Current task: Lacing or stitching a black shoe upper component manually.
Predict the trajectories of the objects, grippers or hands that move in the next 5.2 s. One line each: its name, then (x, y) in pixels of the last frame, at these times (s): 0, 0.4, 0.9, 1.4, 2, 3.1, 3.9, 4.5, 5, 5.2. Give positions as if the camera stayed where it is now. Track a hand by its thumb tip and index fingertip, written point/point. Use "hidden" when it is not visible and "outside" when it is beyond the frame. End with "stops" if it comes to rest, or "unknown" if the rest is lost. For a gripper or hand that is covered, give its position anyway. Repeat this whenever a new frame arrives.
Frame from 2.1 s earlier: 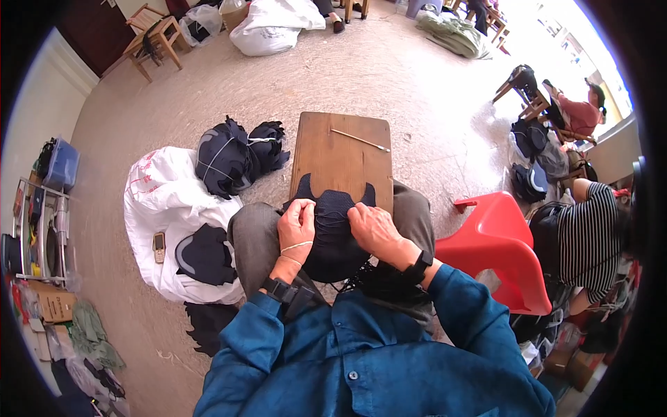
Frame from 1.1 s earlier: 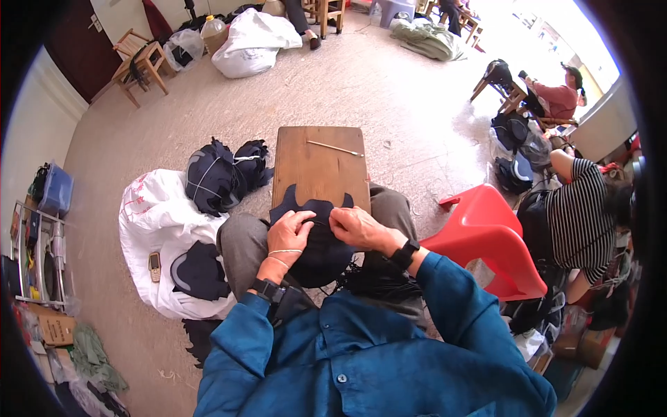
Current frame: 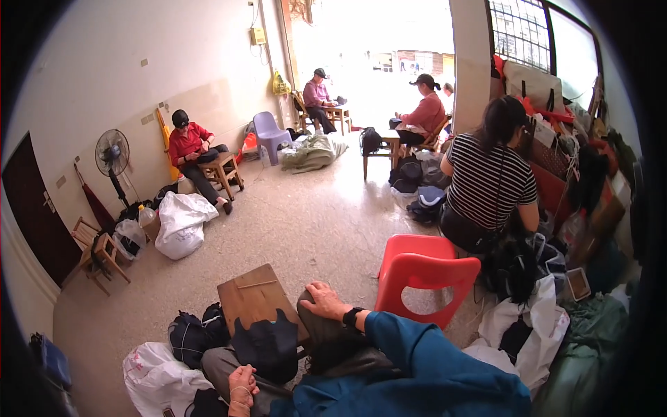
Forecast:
left hand: (249, 364)/(252, 371) (244, 387)/(246, 392) (238, 387)/(244, 387) (240, 389)/(245, 394) (254, 357)/(254, 362) (264, 336)/(264, 333) (262, 352)/(256, 348) (253, 352)/(240, 346) (258, 357)/(244, 356) (250, 354)/(253, 361)
right hand: (303, 301)/(308, 288) (302, 306)/(304, 288) (303, 303)/(307, 285) (302, 305)/(305, 287) (292, 312)/(288, 309) (280, 333)/(279, 330) (283, 332)/(280, 329) (291, 327)/(288, 322) (300, 342)/(293, 328) (296, 340)/(300, 328)

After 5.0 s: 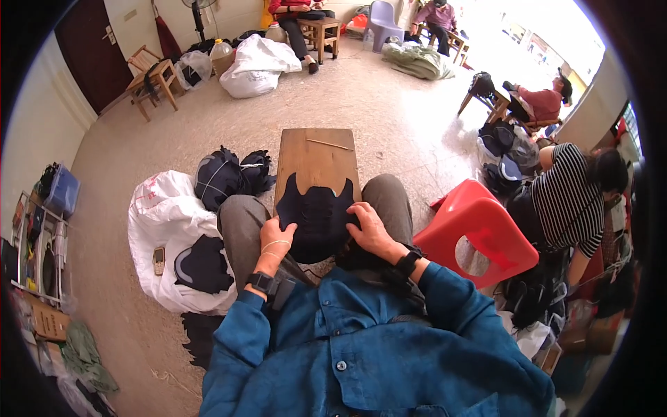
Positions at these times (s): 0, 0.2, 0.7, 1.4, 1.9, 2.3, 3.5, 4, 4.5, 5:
black laced shoe upper: (316, 219) (311, 221) (310, 221) (305, 235) (307, 232) (305, 236) (321, 207) (320, 210) stops
left hand: (292, 223)/(278, 216) (292, 217)/(290, 227) (285, 220)/(288, 222) (280, 239)/(286, 221) (288, 239)/(286, 219) (288, 243)/(282, 219) (302, 199)/(300, 196) stops
right hand: (347, 228)/(349, 210) (348, 224)/(355, 213) (340, 215)/(326, 214) (338, 226)/(324, 221) (344, 220)/(331, 219) (346, 226)/(332, 224) (345, 211)/(342, 207) (335, 189)/(333, 183) (321, 194)/(324, 192) (321, 194)/(323, 190)

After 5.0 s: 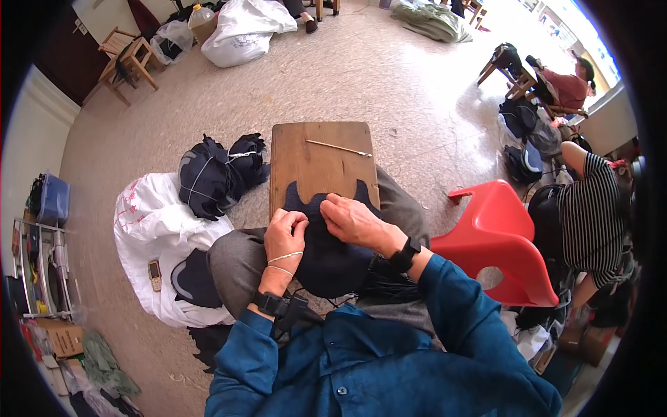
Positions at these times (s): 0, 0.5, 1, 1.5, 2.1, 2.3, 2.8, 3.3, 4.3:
right hand: (328, 220)/(329, 215) (355, 227)/(352, 222) (350, 228)/(351, 223) (351, 228)/(349, 223) (349, 228)/(349, 225) (349, 229)/(348, 225) (351, 224)/(349, 220) (358, 232)/(355, 227) (351, 225)/(347, 220)

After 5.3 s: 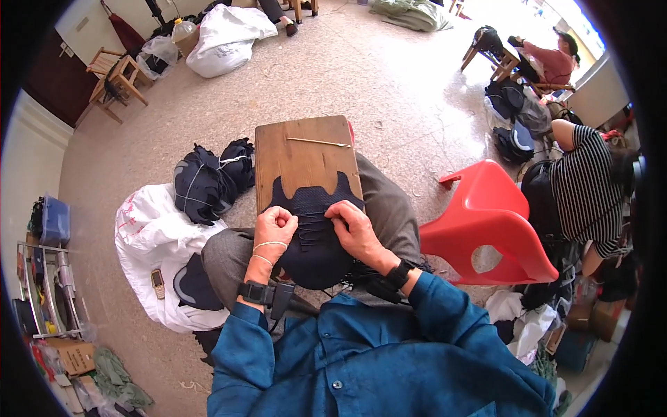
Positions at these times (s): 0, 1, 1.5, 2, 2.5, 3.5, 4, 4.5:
left hand: (296, 217)/(291, 222) (296, 226)/(291, 230) (299, 228)/(293, 232) (302, 233)/(295, 233) (306, 241)/(297, 235) (304, 242)/(297, 243) (298, 251)/(293, 249) (299, 251)/(294, 245)
right hand: (336, 218)/(331, 214) (339, 228)/(335, 223) (336, 232)/(337, 228) (334, 234)/(336, 231) (334, 234)/(337, 232) (340, 230)/(337, 228) (324, 244)/(323, 240) (315, 249)/(319, 248)

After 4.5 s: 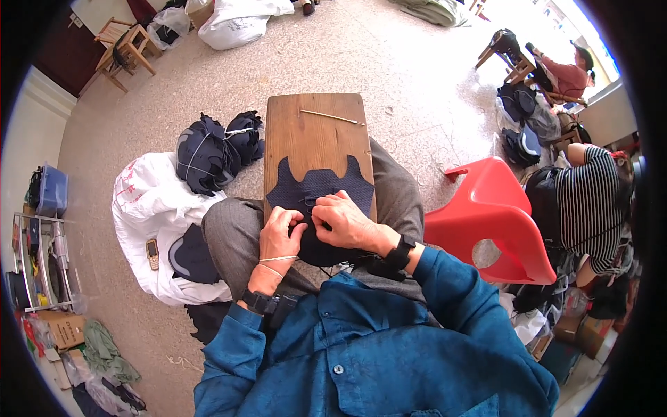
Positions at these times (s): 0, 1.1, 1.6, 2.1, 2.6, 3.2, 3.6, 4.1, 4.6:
left hand: (303, 225)/(299, 218) (295, 259)/(274, 245) (315, 238)/(313, 245) (311, 239)/(310, 242) (296, 208)/(293, 195) (300, 204)/(299, 197) (300, 207)/(298, 202) stops
right hand: (320, 225)/(324, 223) (387, 216)/(389, 206) (386, 215)/(385, 205) (310, 206)/(313, 201) (309, 206)/(312, 203) (311, 211)/(316, 209) (334, 189)/(330, 188) (335, 195)/(331, 191) (332, 200)/(329, 192)

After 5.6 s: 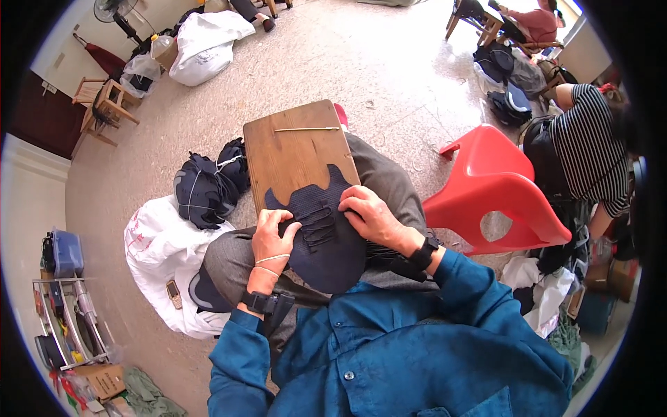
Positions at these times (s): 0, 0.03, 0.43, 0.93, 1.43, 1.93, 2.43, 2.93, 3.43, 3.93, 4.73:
black laced shoe upper: (320, 232) (320, 232) (321, 232) (321, 233) (321, 231) (322, 227) (288, 248) (247, 352) (257, 344) stops
black shoe upper with grey trim: (205, 292) (205, 292) (205, 292) (205, 292) (205, 292) (205, 292) (205, 292) (205, 292) (205, 292) (207, 289) (162, 276)
left hand: (297, 225)/(288, 217) (298, 224)/(289, 217) (298, 223)/(289, 217) (299, 223)/(290, 217) (300, 222)/(290, 217) (297, 264)/(276, 257) (260, 281)/(265, 272) (213, 362)/(216, 363) (263, 344)/(268, 348) (246, 298)/(249, 307) (150, 291)/(160, 284)
right hand: (348, 213)/(344, 208) (348, 214)/(344, 210) (333, 215)/(338, 213) (336, 215)/(341, 214) (337, 214)/(339, 214) (362, 215)/(366, 191) (378, 204)/(380, 204) (299, 185)/(294, 180) (304, 188)/(289, 180) (305, 198)/(287, 183) (261, 230)/(246, 187)

